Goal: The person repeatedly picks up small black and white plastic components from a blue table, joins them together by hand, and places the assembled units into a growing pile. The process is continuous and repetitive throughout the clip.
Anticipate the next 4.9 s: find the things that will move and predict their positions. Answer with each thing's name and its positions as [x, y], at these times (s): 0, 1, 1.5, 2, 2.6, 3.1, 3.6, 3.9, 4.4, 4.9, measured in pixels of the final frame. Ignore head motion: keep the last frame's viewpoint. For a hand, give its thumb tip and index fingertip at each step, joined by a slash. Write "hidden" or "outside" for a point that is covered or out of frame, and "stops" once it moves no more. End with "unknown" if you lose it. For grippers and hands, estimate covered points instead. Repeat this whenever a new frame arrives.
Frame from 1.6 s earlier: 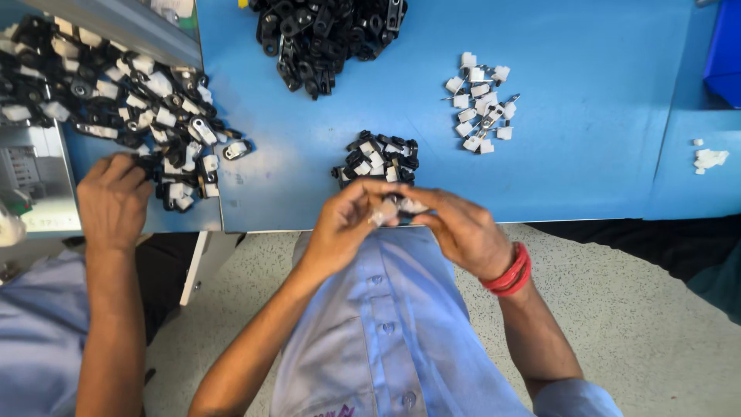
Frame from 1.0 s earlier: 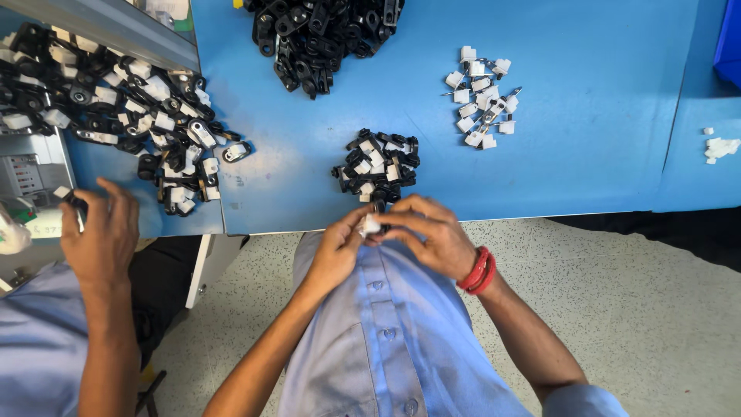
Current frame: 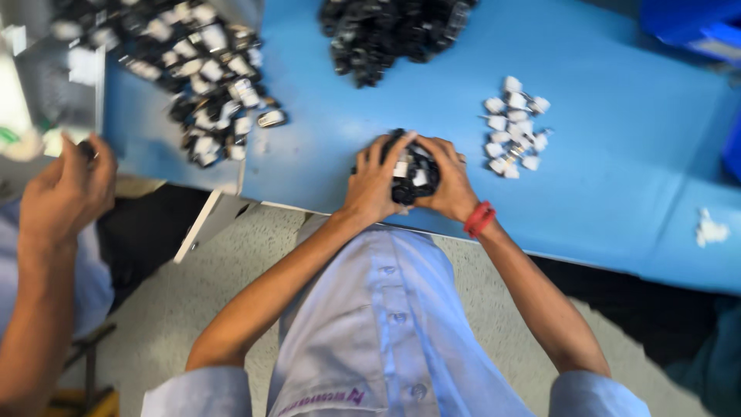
bunch of black and white assembled units: [411, 173] [83, 57] hidden hidden hidden hidden hidden hidden hidden hidden
black plastic link: hidden hidden hidden hidden hidden [388, 131] [375, 214] [395, 188] [405, 189] [403, 205]
white block with metal tab: hidden hidden hidden hidden hidden [426, 131] [405, 207] [409, 192] [409, 205] [421, 226]
left hand: [404, 216]/[411, 133] [129, 98]/outside [120, 109]/[44, 109] [99, 100]/[52, 88] [334, 55]/[352, 38] [370, 120]/[384, 111] [373, 187]/[379, 195] [375, 199]/[378, 183] [390, 211]/[399, 204] [387, 210]/[395, 198]
right hand: [410, 204]/[418, 138] [135, 93]/outside [328, 158]/[333, 126] [388, 173]/[396, 148] [520, 68]/[528, 55] [415, 143]/[432, 120] [404, 209]/[405, 198] [411, 202]/[417, 174] [400, 217]/[424, 191] [386, 219]/[423, 204]

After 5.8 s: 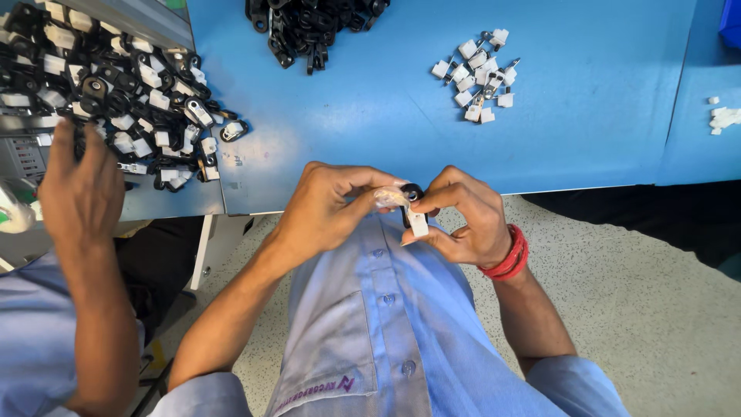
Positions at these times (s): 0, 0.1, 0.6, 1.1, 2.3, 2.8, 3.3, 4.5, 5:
black plastic link: [411, 196] [415, 192] [433, 175] [417, 169] hidden [376, 147] stops
white block with metal tab: [418, 222] [422, 216] [434, 201] [420, 193] [380, 157] stops
black plastic link: hidden hidden hidden hidden [347, 138] [370, 200] [405, 227] [398, 179] [400, 178]
white block with metal tab: hidden hidden hidden hidden [384, 136] [387, 186] [430, 224] [401, 194] [411, 186]
left hand: [383, 191]/[401, 178] [384, 194]/[407, 175] [399, 189]/[409, 164] [388, 176]/[398, 155] [347, 163]/[330, 120] [353, 174]/[378, 180] [404, 194]/[425, 216] [385, 193]/[390, 190] [389, 192]/[387, 188]
right hand: [401, 236]/[421, 202] [406, 234]/[428, 197] [410, 223]/[446, 182] [402, 205]/[429, 175] [382, 146]/[388, 126] [396, 185]/[389, 170] [433, 219]/[439, 220] [386, 207]/[402, 182] [398, 193]/[425, 168]

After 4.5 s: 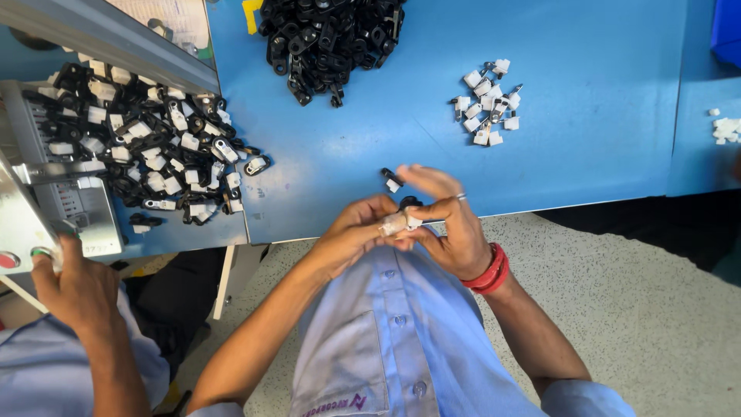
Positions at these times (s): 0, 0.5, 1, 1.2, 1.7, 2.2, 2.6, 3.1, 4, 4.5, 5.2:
black plastic link: [410, 205] [414, 203] [364, 182] [424, 125] [378, 172] [416, 193] [420, 187] [371, 174] [365, 175] stops
white block with metal tab: [413, 219] [431, 207] [351, 171] [411, 119] [375, 165] [424, 199] [420, 198] [342, 180] [363, 181] stops
black plastic link: hidden hidden hidden hidden hidden hidden hidden hidden hidden [377, 172] [376, 242]
white block with metal tab: hidden hidden hidden hidden hidden hidden hidden hidden hidden [396, 173] [399, 231]
left hand: [398, 219]/[403, 216] [403, 219]/[400, 215] [358, 192]/[362, 192] [341, 209]/[354, 225] [370, 186]/[371, 181] [399, 189]/[405, 191] [411, 199]/[408, 189] [361, 194]/[367, 169] [327, 112]/[311, 94] [373, 176]/[375, 152] [366, 218]/[384, 224]
right hand: [400, 234]/[416, 210] [412, 220]/[437, 196] [370, 199]/[384, 175] [421, 137]/[450, 136] [380, 198]/[405, 178] [418, 236]/[420, 202] [418, 232]/[431, 195] [355, 221]/[380, 187] [435, 112]/[446, 92] [385, 187]/[392, 167] [403, 236]/[405, 225]

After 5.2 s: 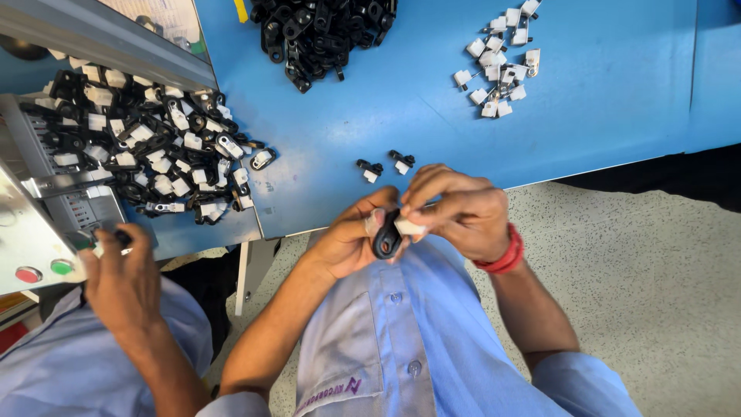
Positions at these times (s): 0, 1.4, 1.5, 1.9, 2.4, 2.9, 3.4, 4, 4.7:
black plastic link: [387, 236] [432, 201] [419, 189] [419, 176] [436, 176] [435, 165] [419, 147] [372, 152] [372, 152]
white block with metal tab: [410, 226] [453, 201] [439, 198] [440, 192] [446, 198] [440, 191] [432, 163] [366, 159] [366, 159]
bunch of white blocks with metal tabs: [500, 64] [500, 64] [500, 64] [500, 64] [500, 64] [500, 64] [500, 64] [500, 64] [488, 90]
left hand: [375, 214]/[394, 217] [419, 225]/[426, 202] [412, 196]/[417, 187] [404, 186]/[409, 172] [417, 176]/[430, 164] [429, 194]/[429, 162] [413, 176]/[409, 142] [367, 148]/[359, 136] [344, 114]/[334, 93]
right hand: [414, 231]/[415, 220] [434, 225]/[474, 187] [422, 209]/[449, 190] [414, 204]/[447, 182] [439, 219]/[456, 186] [432, 212]/[458, 173] [425, 177]/[438, 148] [494, 103]/[504, 83] [483, 60]/[474, 51]

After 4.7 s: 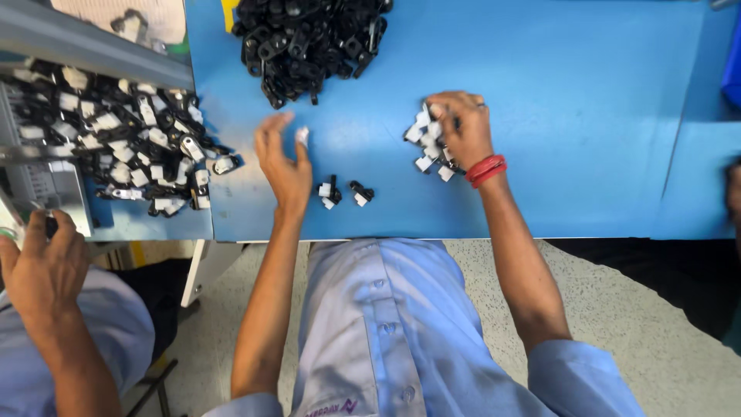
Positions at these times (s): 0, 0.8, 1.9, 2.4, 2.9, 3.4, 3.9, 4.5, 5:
black plastic link: hidden [333, 160] [313, 210] [332, 211] [336, 221] [331, 207] [343, 224] [349, 218] [352, 214]
white block with metal tab: hidden [384, 159] [317, 214] [337, 223] [352, 232] [346, 226] [347, 247] [350, 245] [353, 236]
bunch of white blocks with metal tabs: [434, 140] [370, 156] stops
left hand: [297, 136]/[287, 116] [320, 167]/[321, 143] [300, 234]/[292, 223] [315, 220]/[315, 222] [317, 232]/[323, 229] [311, 215]/[313, 208] [299, 229]/[316, 219] [323, 233]/[330, 219] [328, 234]/[337, 202]
right hand: [439, 109]/[431, 98] [365, 170]/[378, 151] [306, 229]/[296, 207] [297, 249]/[320, 224] [299, 249]/[327, 232] [304, 251]/[328, 227] [309, 276]/[338, 241] [310, 272]/[341, 236] [320, 270]/[343, 230]

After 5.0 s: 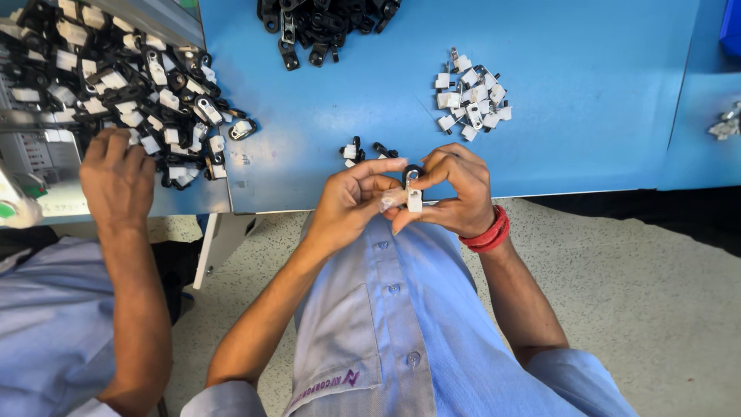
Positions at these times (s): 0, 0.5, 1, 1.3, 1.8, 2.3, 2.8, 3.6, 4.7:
black plastic link: [412, 177] [389, 171] [398, 134] [361, 132] stops
white block with metal tab: [415, 200] [407, 178] [403, 146] [364, 141] stops
black plastic link: [289, 57] [289, 57] [289, 57] [289, 57] [289, 57] [265, 91] [230, 92] [313, 185] [367, 160]
white block with metal tab: hidden hidden hidden hidden hidden [426, 121] [358, 144] [357, 185] [394, 187]
left hand: [398, 195]/[404, 162] [386, 179]/[393, 156] [324, 136]/[309, 92] [305, 88]/[274, 48] [271, 99]/[264, 64] [275, 99]/[275, 76] [270, 117]/[268, 102] [336, 171]/[360, 171] [353, 188]/[369, 178]
right hand: [396, 228]/[422, 185] [398, 193]/[401, 157] [402, 147]/[404, 132] [350, 302]/[334, 310] [523, 216]/[513, 209] [439, 128]/[428, 118] [357, 152]/[359, 136] [375, 178]/[363, 181] [371, 202]/[412, 176]

